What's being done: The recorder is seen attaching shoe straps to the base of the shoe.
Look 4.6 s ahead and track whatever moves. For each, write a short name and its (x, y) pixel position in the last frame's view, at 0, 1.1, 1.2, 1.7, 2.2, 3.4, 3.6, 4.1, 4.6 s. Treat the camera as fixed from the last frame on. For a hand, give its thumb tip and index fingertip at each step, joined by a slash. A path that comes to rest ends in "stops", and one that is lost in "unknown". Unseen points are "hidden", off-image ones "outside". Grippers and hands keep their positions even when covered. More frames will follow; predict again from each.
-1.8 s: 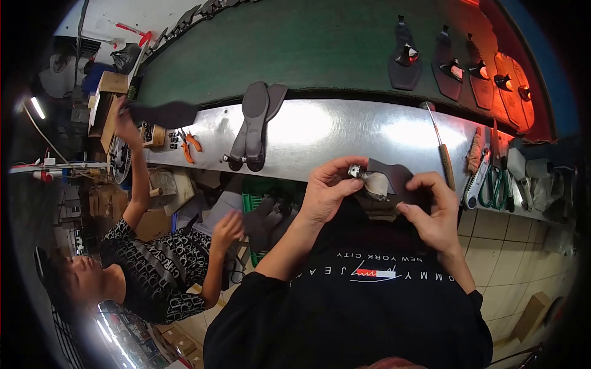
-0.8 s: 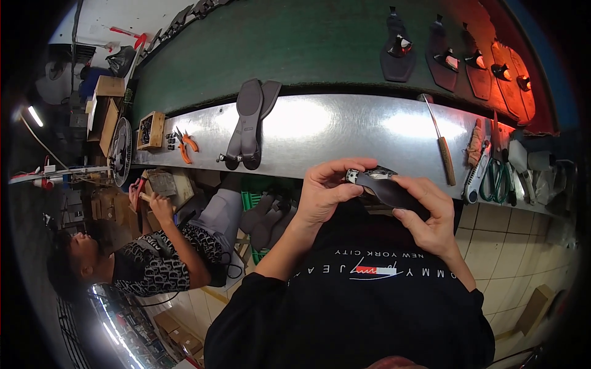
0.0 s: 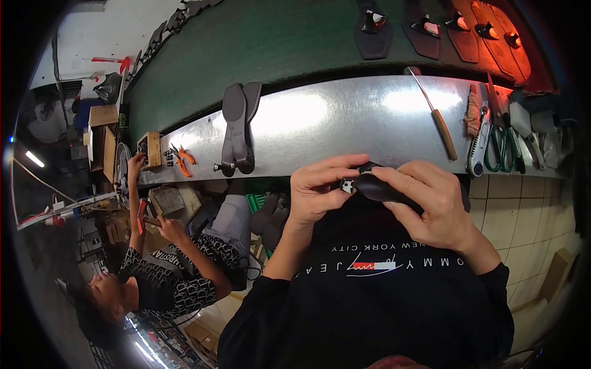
black shoe sole with heel: (386, 187) (392, 185) (392, 180) (389, 170) (390, 178) (386, 183) (388, 183) (361, 159) (343, 116)
wooden-handled metal rod tool: (435, 113) (435, 113) (435, 113) (435, 113) (435, 113) (435, 113) (435, 113) (435, 113) (383, 158)
left hand: (347, 191)/(356, 170) (355, 191)/(370, 165) (352, 181)/(367, 150) (360, 177)/(370, 148) (360, 173)/(369, 148) (372, 177)/(379, 171) (372, 179)/(373, 174) (314, 153)/(319, 148) (308, 145)/(322, 144)
right hand: (395, 201)/(384, 172) (394, 195)/(387, 167) (393, 190)/(388, 167) (391, 184)/(385, 177) (387, 199)/(385, 183) (392, 187)/(402, 183) (390, 187)/(399, 181) (390, 137)/(392, 121) (392, 162)/(379, 149)

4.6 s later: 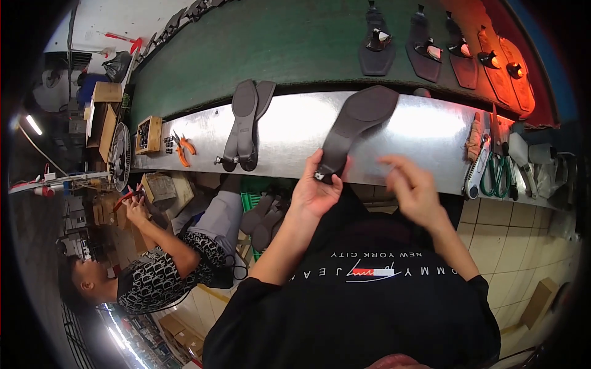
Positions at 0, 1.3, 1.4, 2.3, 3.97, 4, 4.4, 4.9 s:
black shoe sole with heel: (353, 127) (390, 153) (391, 159) (313, 112) (227, 122) stops
black shoe sole with heel: (376, 43) (376, 43) (376, 43) (376, 43) (370, 32) (368, 32) (427, 126) (391, 172)
wooden-handled metal rod tool: (388, 172) (388, 187) (375, 186) (370, 180) (441, 124) (442, 124) (446, 130) (452, 139)
left hand: (316, 150)/(328, 152) (310, 139)/(347, 159) (299, 143)/(347, 159) (311, 136)/(356, 143) (369, 49)/(358, 40) (369, 50)/(360, 42) (392, 131)/(391, 112) (350, 171)/(353, 153)
right hand: (395, 177)/(384, 163) (387, 183)/(372, 186) (380, 188)/(369, 188) (374, 187)/(379, 188) (441, 141)/(441, 126) (441, 141)/(441, 125) (469, 127)/(446, 105) (402, 199)/(407, 146)

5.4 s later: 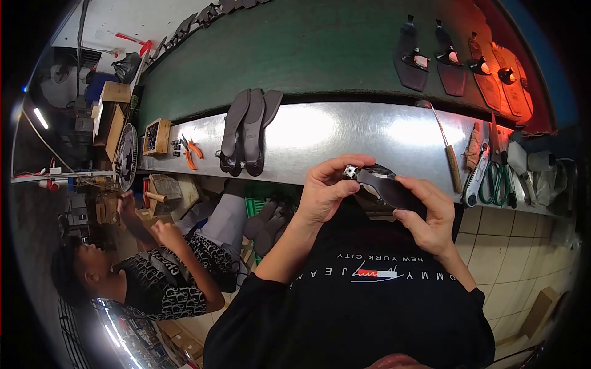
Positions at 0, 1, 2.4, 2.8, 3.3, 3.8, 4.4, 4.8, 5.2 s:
black shoe sole with heel: (384, 186) (388, 191) (393, 196) (394, 193) (395, 194) (393, 198) (388, 198) (390, 198) (374, 175)
left hand: (355, 188)/(360, 164) (359, 193)/(364, 167) (352, 191)/(370, 167) (359, 194)/(371, 166) (360, 190)/(370, 166) (356, 176)/(364, 156) (365, 193)/(372, 186) (370, 194)/(369, 192) (326, 161)/(333, 161)
right hand: (398, 212)/(400, 179) (398, 211)/(397, 181) (391, 203)/(388, 187) (389, 205)/(384, 198) (382, 218)/(384, 203) (382, 213)/(383, 198) (385, 207)/(397, 205) (384, 202)/(395, 195) (420, 162)/(429, 144)

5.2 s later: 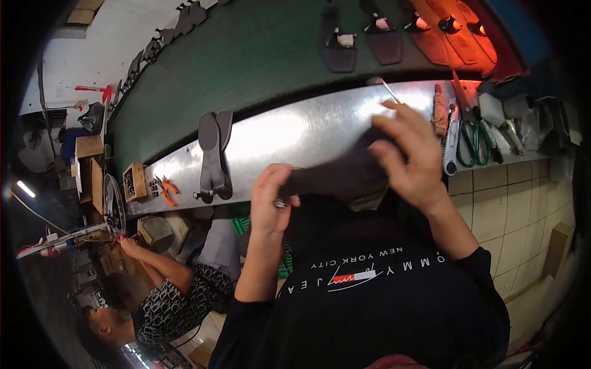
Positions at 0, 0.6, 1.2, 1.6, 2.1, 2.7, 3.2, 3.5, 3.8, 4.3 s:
black shoe sole with heel: (332, 173) (321, 133) (339, 144) (355, 141) (361, 157) (308, 116) (315, 133) (318, 134) (314, 131) (333, 132)
wooden-handled metal rod tool: (395, 99) (351, 183) (357, 179) (343, 193) (342, 188) (340, 188) (342, 185) (339, 194) (326, 221) (345, 181)
left hand: (284, 170)/(291, 168) (292, 159)/(302, 159) (296, 157)/(315, 161) (277, 162)/(317, 163) (247, 176)/(311, 168) (261, 135)/(303, 141) (273, 140)/(321, 145) (286, 135)/(322, 152) (285, 134)/(323, 142) (323, 148)/(331, 160)
right hand: (379, 147)/(383, 125) (354, 186)/(338, 161) (354, 183)/(338, 167) (343, 192)/(330, 170) (352, 186)/(345, 181) (350, 192)/(345, 188) (351, 185)/(350, 184) (344, 199)/(346, 198) (337, 224)/(332, 223) (333, 190)/(321, 168)

